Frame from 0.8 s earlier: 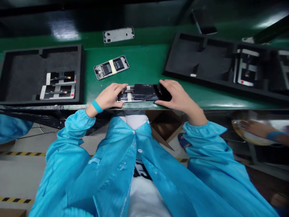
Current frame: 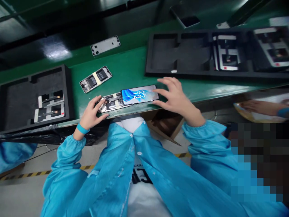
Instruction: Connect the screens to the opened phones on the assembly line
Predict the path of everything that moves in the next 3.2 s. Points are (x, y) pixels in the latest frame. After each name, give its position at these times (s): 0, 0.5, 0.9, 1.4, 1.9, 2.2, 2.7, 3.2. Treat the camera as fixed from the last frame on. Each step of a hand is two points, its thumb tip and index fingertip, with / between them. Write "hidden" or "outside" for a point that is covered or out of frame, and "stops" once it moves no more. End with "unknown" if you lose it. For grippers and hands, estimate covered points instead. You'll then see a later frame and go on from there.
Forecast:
black phone screen with flex cable: (140, 95) (141, 94) (141, 94) (141, 94) (141, 94) (141, 94) (132, 97) (133, 97)
left hand: (108, 114)/(106, 99) (108, 113)/(105, 95) (110, 111)/(110, 94) (111, 110)/(113, 94) (110, 109)/(108, 90) (111, 108)/(110, 92) (111, 107)/(109, 100) (112, 108)/(108, 107)
right hand: (152, 103)/(150, 92) (159, 101)/(164, 80) (159, 103)/(167, 78) (158, 102)/(165, 78) (156, 102)/(165, 77) (157, 101)/(165, 77) (135, 106)/(129, 85) (136, 104)/(133, 88)

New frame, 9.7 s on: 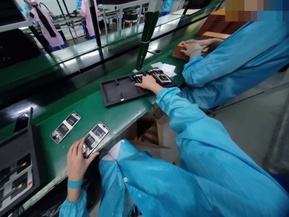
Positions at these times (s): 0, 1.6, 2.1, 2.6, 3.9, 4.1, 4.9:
black phone screen with flex cable: (141, 79) (98, 167) (106, 148) (106, 129) (109, 121) stops
left hand: (96, 150)/(84, 137) (105, 152)/(100, 145) unknown
right hand: (136, 83)/(143, 79) (101, 157)/(100, 154) (106, 140)/(104, 139) (100, 124)/(103, 125) (92, 141)/(91, 140) stops

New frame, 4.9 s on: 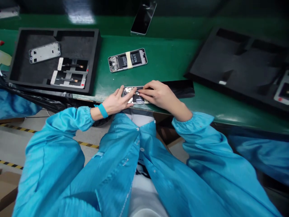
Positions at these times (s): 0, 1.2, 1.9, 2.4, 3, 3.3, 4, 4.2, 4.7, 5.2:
black phone screen with flex cable: (176, 90) (174, 91) (169, 90) (168, 92) (174, 93) (174, 93) (174, 93) (174, 93) (174, 93) (166, 90)
left hand: (130, 104)/(134, 93) (130, 108)/(129, 82) (135, 104)/(141, 84) (133, 108)/(135, 87) (129, 106)/(132, 92) (127, 106)/(133, 90) (134, 104)/(145, 87) (137, 104)/(146, 88) (136, 105)/(141, 87) (135, 102)/(145, 81)
right hand: (139, 95)/(137, 93) (132, 100)/(129, 93) (167, 101)/(167, 77) (166, 103)/(167, 78) (192, 104)/(193, 91) (193, 104)/(208, 83) (186, 108)/(228, 77) (185, 109)/(224, 79) (181, 107)/(198, 79) (165, 102)/(162, 77)

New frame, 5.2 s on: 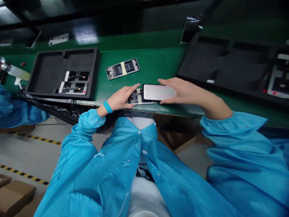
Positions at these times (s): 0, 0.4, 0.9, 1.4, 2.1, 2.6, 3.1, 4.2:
left hand: (132, 105)/(139, 86) (133, 105)/(140, 87) (134, 104)/(140, 85) (132, 105)/(137, 89) (133, 104)/(139, 91) (132, 104)/(138, 91) (133, 105)/(138, 89) (129, 94)/(128, 96)
right hand: (160, 103)/(155, 81) (160, 104)/(155, 79) (159, 103)/(155, 78) (161, 103)/(158, 81) stops

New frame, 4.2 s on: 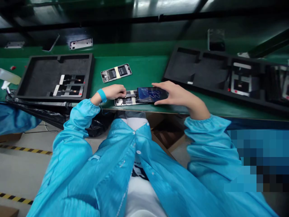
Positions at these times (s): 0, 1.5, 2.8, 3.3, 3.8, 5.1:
black phone screen with flex cable: (153, 95) (53, 61) (64, 66) (73, 79) (74, 77) (69, 78)
white phone back housing: (81, 43) (81, 43) (81, 43) (81, 43) (81, 43) (90, 25)
left hand: (123, 96)/(123, 98) (44, 57)/(44, 54) (55, 65)/(54, 67) (70, 78)/(65, 73) (76, 78)/(71, 74) (106, 102)/(107, 98)
right hand: (153, 104)/(150, 84) (136, 89)/(131, 76) (106, 71)/(110, 61) (244, 75)/(265, 76) (228, 76)/(247, 78) (105, 40)/(111, 32)

